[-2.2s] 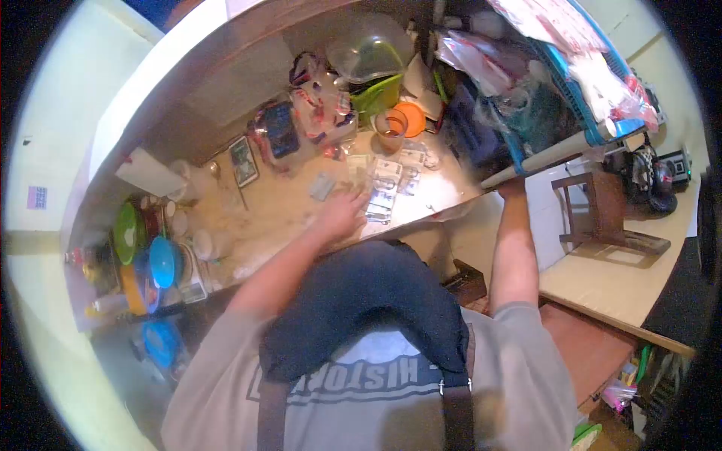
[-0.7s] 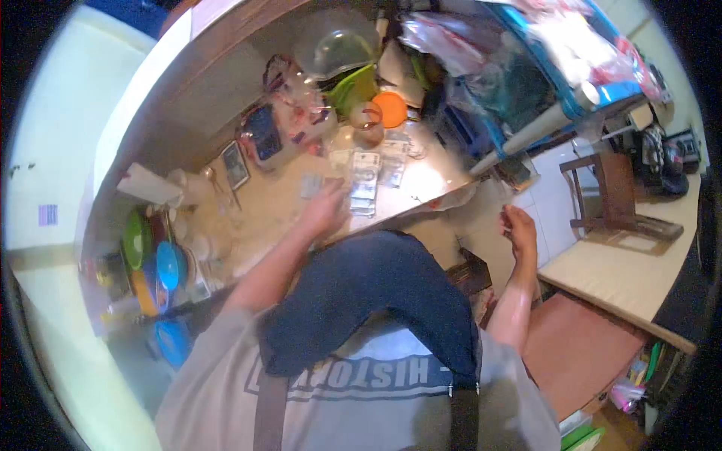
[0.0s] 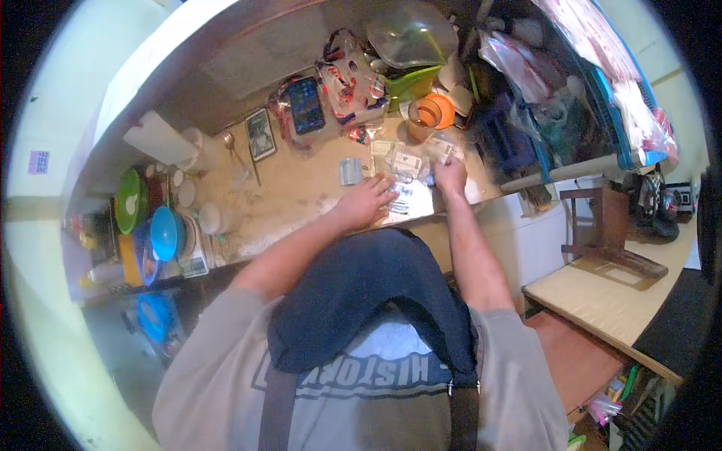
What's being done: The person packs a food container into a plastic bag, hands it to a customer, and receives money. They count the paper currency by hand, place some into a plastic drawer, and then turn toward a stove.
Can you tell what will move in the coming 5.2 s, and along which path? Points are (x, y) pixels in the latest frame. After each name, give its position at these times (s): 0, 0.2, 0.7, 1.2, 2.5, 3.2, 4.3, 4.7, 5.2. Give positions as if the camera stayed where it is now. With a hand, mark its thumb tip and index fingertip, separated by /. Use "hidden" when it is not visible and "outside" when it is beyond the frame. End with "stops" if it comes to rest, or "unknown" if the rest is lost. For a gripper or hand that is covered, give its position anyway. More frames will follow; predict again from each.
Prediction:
stack of mixed banknotes: (440, 152) (442, 164) (445, 184) (438, 194) (408, 180) (431, 175) (420, 181) stops
crumpled pale banknote: hidden hidden hidden hidden hidden hidden hidden (450, 191) (433, 196)
left hand: (386, 211)/(396, 190) (383, 210)/(393, 190) (374, 190)/(370, 183) (385, 184)/(391, 169) (381, 192)/(387, 168) (378, 181)/(380, 163) (388, 150)/(386, 152) (440, 186)/(439, 187) (427, 197)/(423, 198)
right hand: (434, 160)/(440, 161) (441, 167)/(446, 164) (452, 190)/(451, 182) (444, 197)/(443, 190) (412, 177)/(419, 175) (428, 174)/(429, 169) (442, 189)/(452, 181) (442, 198)/(449, 180) (449, 193)/(452, 185)

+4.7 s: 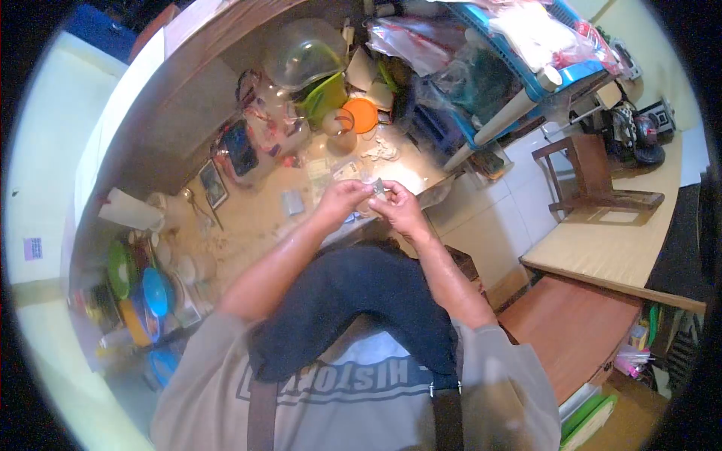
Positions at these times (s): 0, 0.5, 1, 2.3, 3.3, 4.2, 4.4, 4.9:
folded blue banknote: (293, 202) (293, 202) (293, 202) (317, 196) (313, 208) (319, 220) (318, 220) (292, 213)
crumpled pale banknote: (379, 189) (367, 199) (368, 193) (385, 192) (332, 229) (321, 242) (320, 242) hidden
left hand: (369, 188)/(369, 189) (360, 202)/(358, 203) (302, 205)/(296, 195) (308, 183)/(302, 187) (296, 213)/(301, 193) (308, 225)/(310, 228) (308, 228)/(308, 229) (286, 216)/(287, 204)
right hand: (370, 199)/(377, 180) (381, 192)/(384, 183) (377, 191)/(374, 183) (392, 179)/(391, 181) (333, 214)/(333, 206) (320, 212)/(322, 209) (321, 210)/(323, 207) (339, 190)/(363, 160)

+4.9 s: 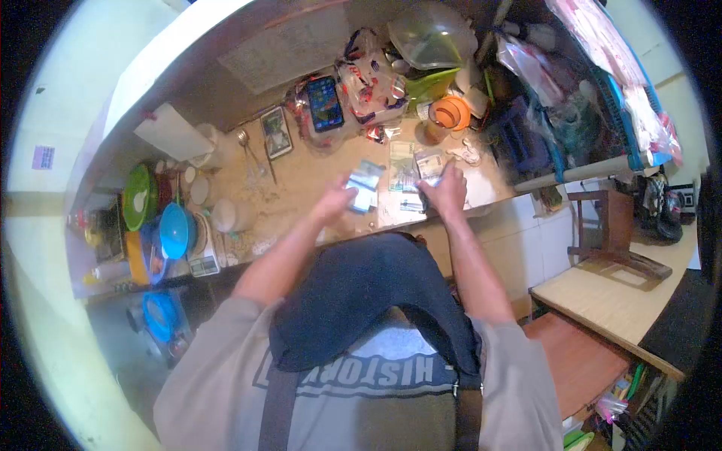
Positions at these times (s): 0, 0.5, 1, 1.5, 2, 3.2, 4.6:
stack of mixed banknotes: (431, 171) (449, 178) (443, 190) (443, 190) (412, 185) (413, 189) (478, 203)
folded blue banknote: (363, 186) (355, 174) (352, 175) (356, 171) (354, 172) (377, 182) (357, 172)
left hand: (359, 188)/(361, 176) (344, 175)/(332, 154) (381, 216)/(389, 196) (364, 182)/(349, 163) (351, 173)/(340, 167) (373, 175)/(375, 168) (482, 190)/(486, 186)
right hand: (424, 178)/(453, 157) (447, 174)/(453, 164) (448, 188)/(450, 173) (441, 184)/(442, 170) (412, 190)/(428, 178) (415, 186)/(417, 168) (479, 197)/(508, 179)

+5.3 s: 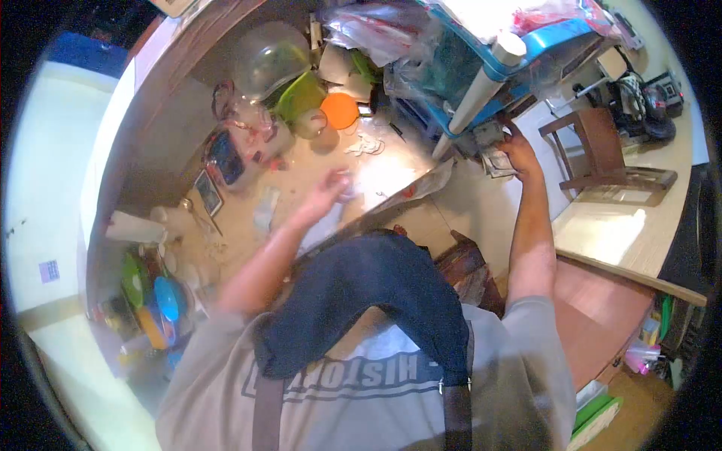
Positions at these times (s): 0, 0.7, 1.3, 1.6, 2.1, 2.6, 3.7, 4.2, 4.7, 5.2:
stack of mixed banknotes: (493, 149) (455, 204) (404, 196) (401, 196) (403, 193) (397, 193) (510, 255) (527, 202) (534, 162) (488, 144)
left hand: (347, 179)/(345, 165) (428, 196)/(437, 187) (388, 188)/(383, 184) (382, 186)/(378, 180) (382, 178)/(384, 169) (375, 185)/(371, 175) (478, 142)/(480, 142) (505, 164)/(500, 135) (496, 177)/(488, 149) (415, 230)/(407, 220)
right hand: (496, 144)/(500, 115) (464, 198)/(464, 166) (410, 189)/(407, 173) (410, 185)/(405, 172) (412, 185)/(406, 172) (405, 192)/(405, 182) (515, 252)/(524, 242) (526, 203)/(531, 192) (539, 161)/(541, 150) (490, 124)/(483, 119)

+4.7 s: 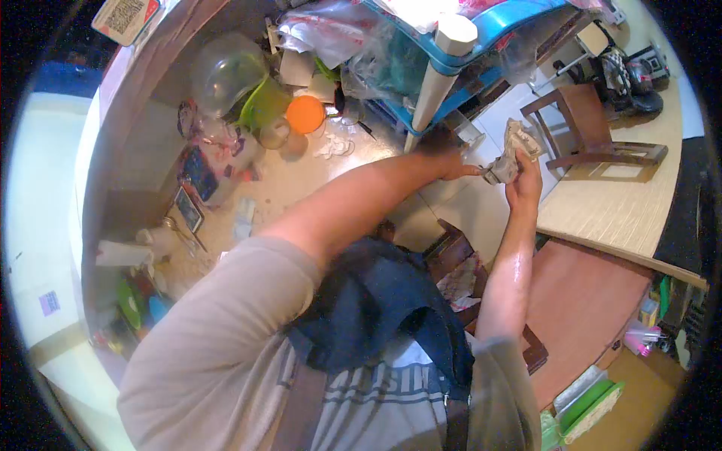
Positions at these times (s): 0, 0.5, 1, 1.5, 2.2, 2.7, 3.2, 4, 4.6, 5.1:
stack of mixed banknotes: (513, 150) (463, 134) (457, 134) (495, 166) (496, 180) (459, 123) (510, 223) (485, 186) (490, 185) (504, 179)
folded blue banknote: (244, 219) (244, 219) (244, 215) (254, 208) (389, 193) (403, 194) hidden hidden hidden hidden
clear plastic drawer: (460, 135) (460, 135) (460, 135) (460, 135) (460, 135) (460, 135) (460, 135) (447, 132) (454, 134) (467, 149)
left hand: (475, 167)/(464, 138) (389, 233)/(382, 222) (240, 229)/(230, 221) (259, 209)/(256, 204) (388, 197)/(394, 196) (400, 198)/(406, 185) (446, 152)/(448, 152) (470, 171)/(452, 144) (463, 164)/(453, 137) (473, 168)/(465, 144)
right hand: (519, 148)/(520, 136) (463, 112)/(456, 108) (459, 113)/(451, 105) (502, 163)/(495, 151) (501, 176)/(497, 158) (466, 120)/(456, 110) (514, 217)/(515, 199) (492, 182)/(489, 172) (496, 179)/(500, 171) (510, 172)/(513, 161)

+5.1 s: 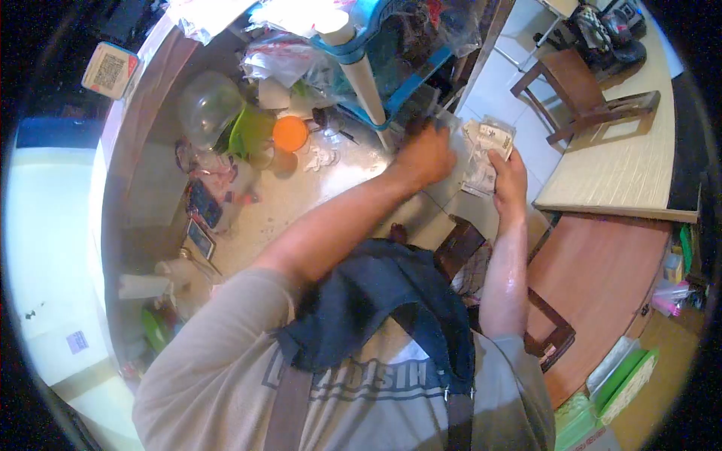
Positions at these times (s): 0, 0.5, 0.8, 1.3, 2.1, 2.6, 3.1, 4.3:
stack of mixed banknotes: (486, 156) (451, 129) (439, 131) hidden hidden hidden hidden hidden
clear plastic drawer: (440, 133) (440, 136) (426, 136) (421, 131) (415, 129) (410, 139) (410, 127) hidden
left hand: (453, 151)/(441, 129) (447, 174)/(444, 154) (442, 181)/(441, 161) (440, 172)/(441, 150) (431, 176)/(433, 157) (424, 177)/(426, 158) (393, 200)/(397, 179) (290, 259)/(293, 253)
right hand: (491, 146)/(492, 135) (436, 99)/(437, 92) (415, 101)/(414, 94) (437, 106)/(440, 98) (427, 102)/(428, 98) (401, 111)/(398, 87) (408, 107)/(412, 96) (422, 83)/(416, 79)

